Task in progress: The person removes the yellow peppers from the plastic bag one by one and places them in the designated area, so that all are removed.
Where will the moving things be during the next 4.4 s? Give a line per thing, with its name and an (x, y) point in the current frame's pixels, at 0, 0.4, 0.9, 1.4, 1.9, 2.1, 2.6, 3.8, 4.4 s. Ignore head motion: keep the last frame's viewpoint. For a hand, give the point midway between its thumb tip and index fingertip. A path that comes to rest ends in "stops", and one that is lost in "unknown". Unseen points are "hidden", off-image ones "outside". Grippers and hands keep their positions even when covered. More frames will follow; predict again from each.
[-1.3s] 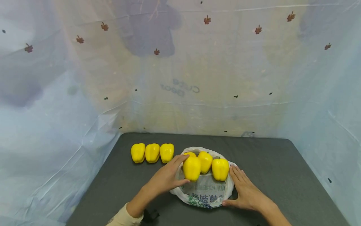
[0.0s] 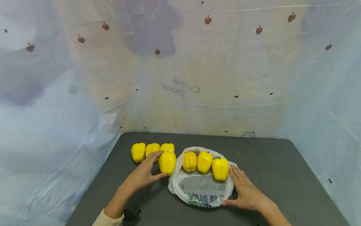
yellow bell pepper: (168, 163) (164, 166) (163, 169) stops
left hand: (162, 165) (158, 167) (158, 170) (160, 170) (160, 171) (159, 171) (166, 167) (200, 167) (209, 168)

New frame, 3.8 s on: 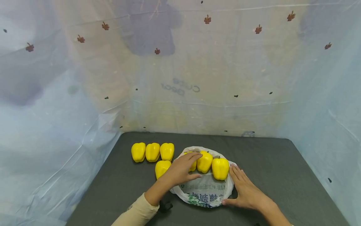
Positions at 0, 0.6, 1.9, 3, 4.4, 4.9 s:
yellow bell pepper: (220, 169) (220, 169) (220, 169) (221, 168) (204, 164) (190, 163)
left hand: (200, 166) (209, 168) (217, 169) (217, 169) (201, 166) (186, 164)

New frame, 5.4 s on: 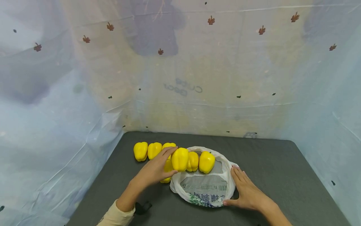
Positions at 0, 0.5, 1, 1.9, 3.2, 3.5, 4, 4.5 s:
yellow bell pepper: (180, 159) (169, 157) (158, 156) (147, 162) (149, 169) stops
left hand: (175, 160) (163, 158) (152, 157) (141, 163) (143, 169) (143, 169) (145, 168) (156, 164)

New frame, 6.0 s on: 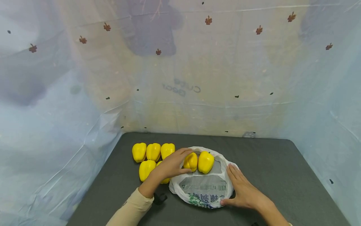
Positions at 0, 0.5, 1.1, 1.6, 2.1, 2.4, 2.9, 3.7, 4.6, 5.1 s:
yellow bell pepper: (206, 162) (206, 162) (206, 162) (206, 163) (206, 162) (206, 162) (206, 162) (200, 158) (179, 152) (165, 150)
left hand: (190, 161) (196, 160) (201, 161) (202, 162) (203, 161) (203, 161) (202, 161) (196, 157) (174, 152) (159, 151)

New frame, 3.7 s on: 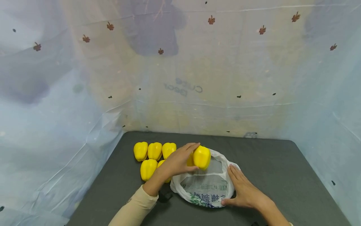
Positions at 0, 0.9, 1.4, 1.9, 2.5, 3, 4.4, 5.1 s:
yellow bell pepper: (201, 158) (181, 151) (167, 150) (155, 151) (143, 153) (134, 157) (132, 168) (134, 167)
left hand: (197, 157) (175, 152) (161, 151) (149, 151) (137, 155) (128, 157) (127, 168) (128, 168)

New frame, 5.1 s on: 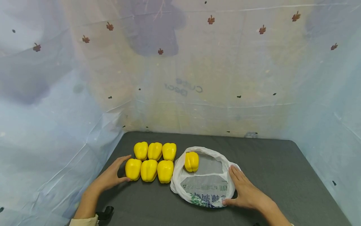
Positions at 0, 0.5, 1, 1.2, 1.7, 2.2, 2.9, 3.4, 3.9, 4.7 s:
left hand: (128, 168) (136, 163) (149, 160) (154, 159) (169, 158) (181, 159) (189, 160) (188, 160) (188, 162) (190, 162)

